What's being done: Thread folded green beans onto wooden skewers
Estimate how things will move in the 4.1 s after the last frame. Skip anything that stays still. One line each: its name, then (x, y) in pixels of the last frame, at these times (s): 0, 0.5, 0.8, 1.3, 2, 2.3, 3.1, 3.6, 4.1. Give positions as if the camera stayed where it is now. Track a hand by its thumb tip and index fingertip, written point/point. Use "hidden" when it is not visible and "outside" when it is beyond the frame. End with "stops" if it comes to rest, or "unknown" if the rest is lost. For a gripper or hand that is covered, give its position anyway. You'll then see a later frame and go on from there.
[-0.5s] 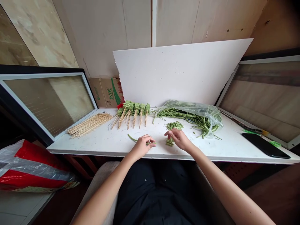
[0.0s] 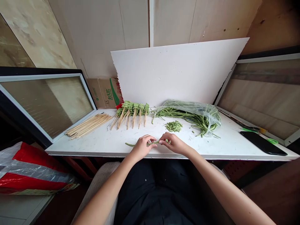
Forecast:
long green bean: (144, 144) (146, 144) (150, 145) (148, 146) (144, 144) (144, 145) (147, 146) (153, 142) (153, 144)
left hand: (157, 145)/(156, 141) (154, 144)/(157, 145) (155, 145)/(159, 147) (159, 148)/(159, 150) (158, 145)/(157, 144) (158, 146)/(158, 145) (160, 146)/(158, 137) (157, 143)/(156, 141) (158, 144)/(158, 143)
right hand: (159, 141)/(160, 144) (158, 143)/(157, 144) (158, 144)/(158, 146) (172, 134)/(172, 135) (173, 134)/(176, 136) (175, 134)/(181, 139) (160, 148)/(158, 144) (164, 141)/(162, 141) (160, 143)/(159, 143)

